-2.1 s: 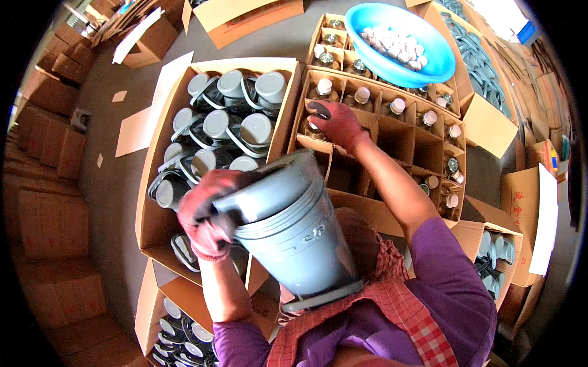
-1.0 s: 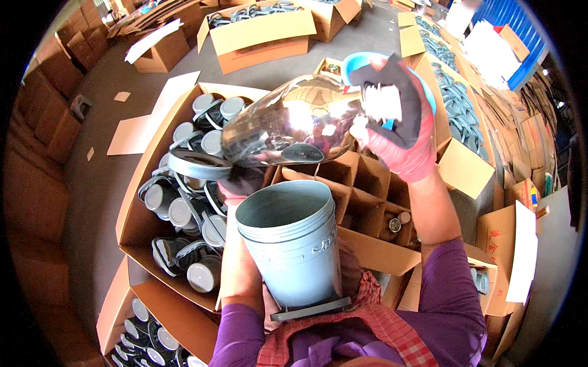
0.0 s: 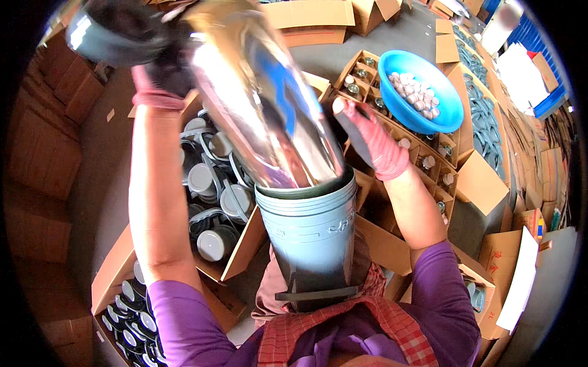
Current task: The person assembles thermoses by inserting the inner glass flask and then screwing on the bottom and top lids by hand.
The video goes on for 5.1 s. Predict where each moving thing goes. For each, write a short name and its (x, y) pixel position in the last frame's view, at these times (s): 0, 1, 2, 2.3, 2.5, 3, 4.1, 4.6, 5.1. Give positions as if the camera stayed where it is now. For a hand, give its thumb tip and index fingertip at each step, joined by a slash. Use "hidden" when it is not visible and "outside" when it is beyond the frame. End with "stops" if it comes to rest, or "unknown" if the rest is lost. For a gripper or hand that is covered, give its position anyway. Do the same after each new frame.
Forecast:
blue-grey thermos shell: (310, 240) (325, 237) (316, 241) (318, 240) (329, 242) (314, 241) (307, 261) (260, 237) (228, 205)
round blue-grey bottom lid: (115, 35) (338, 178) (318, 184) (321, 181) (339, 165) (318, 182) (309, 203) (223, 179) (164, 179)
left hand: (162, 41)/(179, 33) (311, 201)/(315, 169) (270, 189)/(283, 175) (285, 202)/(287, 177) (358, 207)/(350, 166) (286, 200)/(308, 178) (320, 224)/(325, 204) (227, 240)/(241, 236) (201, 218)/(217, 207)
right hand: (343, 106)/(325, 105) (381, 133)/(344, 154) (375, 200)/(333, 165) (397, 168)/(340, 146) (375, 137)/(319, 130) (392, 173)/(334, 164) (330, 208)/(310, 195) (356, 278)/(341, 255) (329, 240)/(328, 227)

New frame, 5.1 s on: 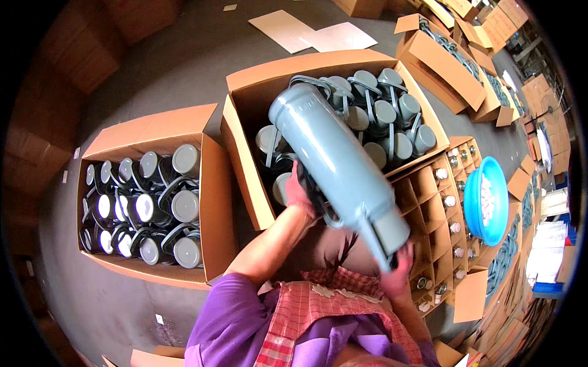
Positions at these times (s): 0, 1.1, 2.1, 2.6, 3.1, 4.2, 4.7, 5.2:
blue-grey thermos shell: (338, 170) (264, 108) stops
blue-grey thermos shell: hidden (309, 91) (397, 196) (367, 238) (352, 232) (367, 242) stops
round blue-grey bottom lid: hidden hidden (478, 156) (409, 193) (404, 184) (438, 154) (404, 132) (370, 129)
silvered glass flask: (453, 182) (453, 182) (453, 182) (453, 182) (453, 182) (429, 175) (472, 157) (463, 168)
left hand: (297, 158)/(316, 161) (325, 98)/(325, 68) (334, 297)/(358, 292) (370, 134)/(382, 133) (376, 120)/(398, 119) (442, 165)/(433, 145) (409, 151)/(411, 150) (396, 122)/(407, 121)
right hand: (382, 255)/(389, 246) (358, 125)/(359, 115) (466, 171)/(450, 152) (435, 204)/(428, 190) (430, 204)/(431, 166) (425, 178)/(434, 168) (477, 173)/(489, 147) (517, 158)/(499, 128)

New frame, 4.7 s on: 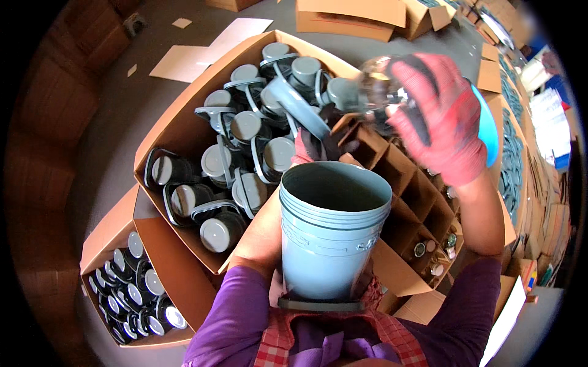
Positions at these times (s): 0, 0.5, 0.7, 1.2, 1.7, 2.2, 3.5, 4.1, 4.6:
blue-grey thermos shell: (329, 239) (329, 239) (329, 239) (329, 239) (327, 264) (319, 254) (353, 255) (277, 217) (222, 116)
round blue-grey bottom lid: (299, 107) (230, 144) (215, 166) (344, 182) (367, 213) (354, 202) (332, 275) (215, 168) (164, 152)
silvered glass flask: (384, 92) (372, 116) (349, 187) hidden hidden hidden hidden hidden hidden
left hand: (314, 126)/(321, 121) (255, 115)/(274, 103) (243, 144)/(265, 130) (322, 226)/(321, 171) (337, 292)/(349, 211) (346, 240)/(359, 191) (332, 184)/(361, 178) (243, 241)/(242, 231) (198, 160)/(202, 154)
right hand: (398, 112)/(388, 67) (453, 52)/(403, 27) (378, 181)/(347, 147) (424, 155)/(365, 134) (432, 249)/(389, 182) (404, 191)/(368, 184) (372, 284)/(319, 267) (368, 288)/(360, 282) (215, 112)/(244, 81)

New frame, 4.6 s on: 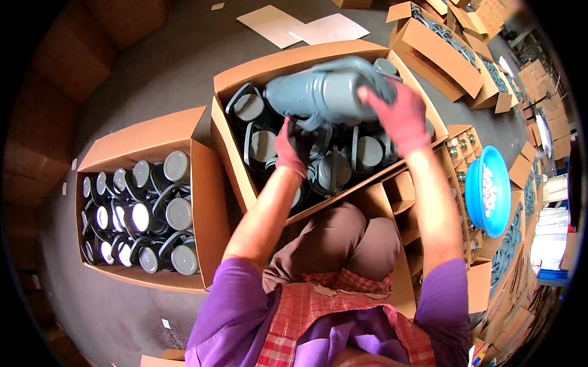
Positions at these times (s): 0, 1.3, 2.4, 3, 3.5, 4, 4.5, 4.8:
blue-grey thermos shell: hidden (383, 168) (396, 236) (406, 246) (421, 246) stops
round blue-grey bottom lid: hidden (466, 156) (440, 197) (454, 185) (451, 170) (433, 165) (441, 158) (446, 112)
silvered glass flask: (424, 276) (424, 276) (424, 276) (424, 276) (417, 273) (420, 274) (514, 217) (474, 146)
left hand: (297, 119)/(298, 116) (235, 227)/(231, 171) (441, 185)/(446, 145) (418, 169)/(431, 145) (434, 168)/(433, 143) (420, 143)/(417, 140) (445, 158)/(456, 172) (449, 94)/(463, 105)
right hand: (362, 94)/(384, 84) (457, 133)/(450, 124) (438, 209)/(447, 191) (418, 277)/(428, 272) (407, 275)/(420, 266) (411, 280)/(428, 263) (494, 222)/(527, 192) (530, 178)/(527, 151)

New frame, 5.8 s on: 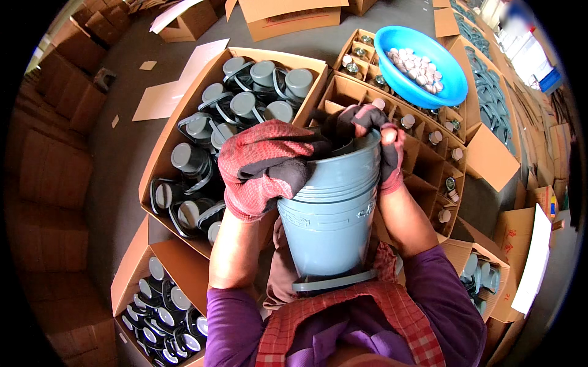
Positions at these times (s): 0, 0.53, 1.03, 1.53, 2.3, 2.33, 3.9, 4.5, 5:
blue-grey thermos shell: (328, 225) (332, 239) (326, 233) (327, 235) (324, 224) (319, 221) (311, 205) (254, 140) (202, 156)
round blue-grey bottom lid: (335, 158) (332, 180) (322, 174) (329, 174) (327, 161) (317, 163) (253, 152) (176, 134) hidden
left hand: (302, 197)/(302, 153) (311, 244)/(299, 180) (311, 224)/(305, 163) (325, 197)/(313, 152) (334, 190)/(324, 157) (312, 184)/(308, 156) (282, 210)/(281, 202) (180, 164)/(182, 157) (207, 157)/(207, 159)
right hand: (391, 138)/(358, 134) (368, 227)/(358, 160) (342, 197)/(339, 148) (342, 143)/(331, 145) (368, 116)/(305, 124) (372, 127)/(311, 130) (394, 264)/(400, 248) (372, 140)/(384, 109) (192, 140)/(201, 121)

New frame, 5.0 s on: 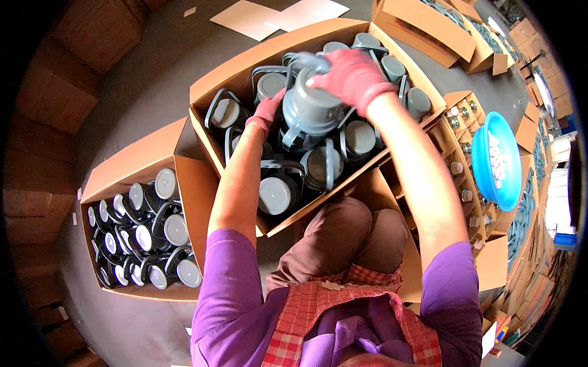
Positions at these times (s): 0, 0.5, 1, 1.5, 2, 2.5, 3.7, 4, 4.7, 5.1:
blue-grey thermos shell: (312, 106) (296, 121) stops
blue-grey thermos shell: hidden (330, 100) (378, 104) (416, 245) (438, 261) (447, 247) stops
round blue-grey bottom lid: hidden hidden hidden (457, 198) (451, 197) (444, 131) (462, 175) (473, 160) (451, 153) (452, 150)
silvered glass flask: (465, 263) (465, 263) (465, 263) (465, 263) (465, 263) hidden (453, 257) (453, 255) (457, 255) (504, 253)
left hand: (287, 101)/(282, 103) (270, 116)/(266, 111) (282, 107)/(314, 114) (383, 207)/(387, 202) (433, 142)/(457, 141) (451, 96)/(456, 93) (457, 187)/(463, 163) (468, 172)/(469, 148) (434, 149)/(438, 130) (442, 188)/(452, 172)
right hand: (312, 82)/(328, 70) (307, 102)/(328, 93) (406, 144)/(416, 107) (500, 228)/(510, 200) (473, 214)/(464, 181) (468, 242)/(475, 245) (450, 257)/(462, 252) (447, 256)/(463, 251) (449, 258)/(466, 250) (516, 252)/(540, 238)

